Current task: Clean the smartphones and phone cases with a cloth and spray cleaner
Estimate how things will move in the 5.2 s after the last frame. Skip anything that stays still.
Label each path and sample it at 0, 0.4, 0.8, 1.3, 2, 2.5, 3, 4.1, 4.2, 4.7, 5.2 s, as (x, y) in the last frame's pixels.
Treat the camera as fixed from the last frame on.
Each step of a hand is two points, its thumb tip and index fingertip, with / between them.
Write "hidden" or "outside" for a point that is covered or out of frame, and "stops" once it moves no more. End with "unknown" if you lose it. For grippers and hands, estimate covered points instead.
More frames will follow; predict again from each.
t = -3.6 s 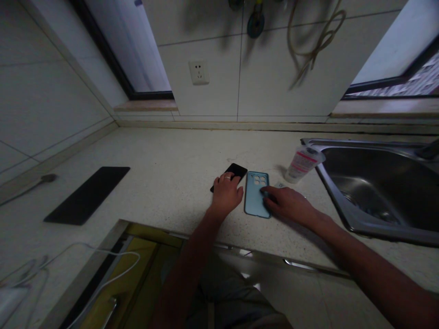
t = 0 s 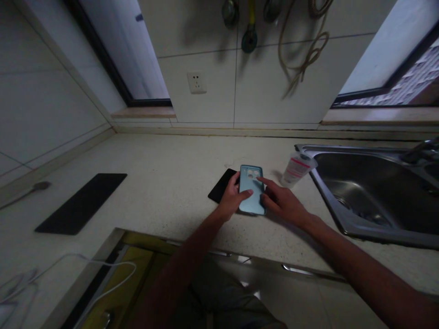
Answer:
light blue cartoon phone case: (252, 190) (252, 201) (250, 201) (252, 205) stops
small grey cleaning cloth: hidden hidden (279, 201) (269, 183) (258, 195) (248, 197) (255, 181) (250, 184) (251, 185) (255, 194) (256, 196)
clear cleaner bottle with pink label: (297, 169) (297, 169) (297, 169) (297, 169) (297, 169) (296, 167) (288, 167) (284, 174) (285, 174) (298, 171) (286, 173)
left hand: (253, 189)/(242, 173) (252, 197)/(251, 183) (247, 195)/(245, 182) (252, 194)/(253, 184) (258, 189)/(251, 193) (249, 191)/(248, 180) (268, 166)/(265, 177) (242, 170)/(252, 180) (244, 170)/(253, 179) (247, 173)/(261, 178) (251, 175)/(262, 180)
right hand: (263, 196)/(256, 179) (272, 184)/(270, 175) (276, 196)/(278, 192) (277, 180)/(278, 183) (317, 163)/(313, 158) (287, 168)/(296, 157) (291, 166)/(290, 158) (294, 170)/(285, 171) (300, 168)/(293, 169) (297, 170)/(297, 166) (287, 172)/(286, 169)

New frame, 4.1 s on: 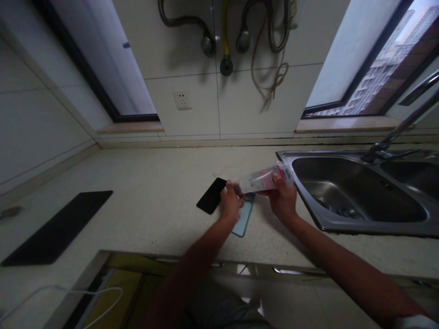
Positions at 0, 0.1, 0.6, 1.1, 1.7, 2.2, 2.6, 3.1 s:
small grey cleaning cloth: (237, 191) (238, 192) (243, 200) (244, 201) (244, 202) (244, 202) (242, 201) (245, 199)
clear cleaner bottle with pink label: (265, 179) (265, 179) (276, 176) (266, 179) (274, 177) (271, 174) (256, 183) (278, 174)
left hand: (229, 178)/(239, 187) (230, 178)/(239, 186) (234, 180)/(247, 184) (238, 182)/(248, 186) (239, 182)/(247, 184) (245, 185)/(249, 187) (241, 182)/(241, 186) (243, 179)/(248, 179)
right hand: (272, 175)/(266, 177) (277, 173)/(272, 174) (274, 175)/(275, 171) (266, 178)/(266, 174) (281, 172)/(276, 168) (274, 171)/(272, 169) (255, 185)/(254, 176) (276, 170)/(279, 171)

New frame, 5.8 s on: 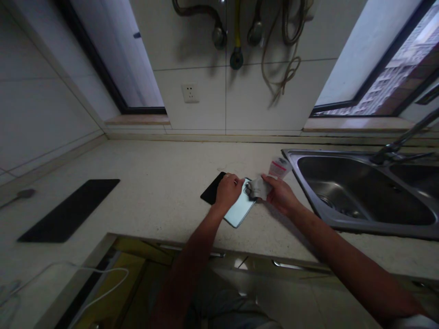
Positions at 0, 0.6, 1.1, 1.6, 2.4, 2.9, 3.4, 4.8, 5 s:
light blue cartoon phone case: (241, 203) (242, 199) (248, 202) (243, 196) (233, 188) (250, 201) (249, 201) (246, 204) (249, 205)
small grey cleaning cloth: (259, 188) (254, 188) (256, 174) (237, 188) (242, 194) (248, 182) (243, 181) (251, 177) (251, 177)
left hand: (243, 180)/(241, 185) (242, 175)/(246, 183) (241, 174)/(256, 182) (231, 174)/(246, 175) (219, 170)/(232, 170) (238, 175)/(251, 179) (235, 171)/(250, 174) (243, 174)/(258, 181) (247, 176)/(262, 184)
right hand: (261, 176)/(262, 181) (260, 176)/(260, 184) (258, 185)/(249, 182) (235, 207)/(230, 200) (244, 208)/(243, 206) (242, 200)/(243, 180) (240, 202)/(234, 186) (255, 182)/(255, 186) (256, 180)/(256, 184)

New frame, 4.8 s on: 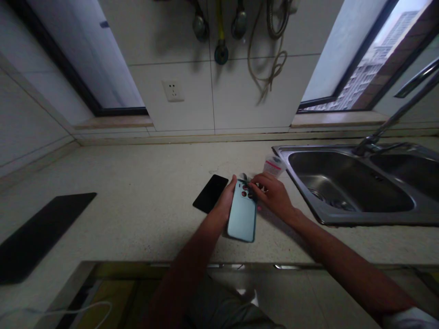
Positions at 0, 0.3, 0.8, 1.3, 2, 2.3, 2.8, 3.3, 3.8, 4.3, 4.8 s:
light blue cartoon phone case: (244, 210) (247, 212) (238, 205) (243, 208) (239, 207) (239, 206) (239, 206) (241, 205) (245, 208) (242, 206) (235, 196)
small grey cleaning cloth: (246, 179) (245, 179) (255, 176) (244, 181) (229, 190) (230, 190) (234, 193) (241, 188) (248, 185) (239, 185) (232, 215)
left hand: (237, 176)/(252, 183) (241, 179)/(257, 186) (245, 179)/(249, 190) (243, 184)/(243, 185) (220, 175)/(242, 175) (220, 173)/(241, 175) (223, 174)/(243, 175) (225, 174)/(244, 174) (232, 174)/(245, 182) (226, 174)/(243, 175) (217, 174)/(233, 174)
right hand: (250, 185)/(251, 188) (251, 182)/(251, 186) (259, 174)/(259, 178) (252, 181)/(249, 181) (237, 210)/(222, 200) (239, 210)/(225, 203) (243, 204)/(234, 206) (245, 198)/(239, 199) (249, 187)/(244, 185) (243, 198)/(235, 198) (241, 232)/(237, 236)

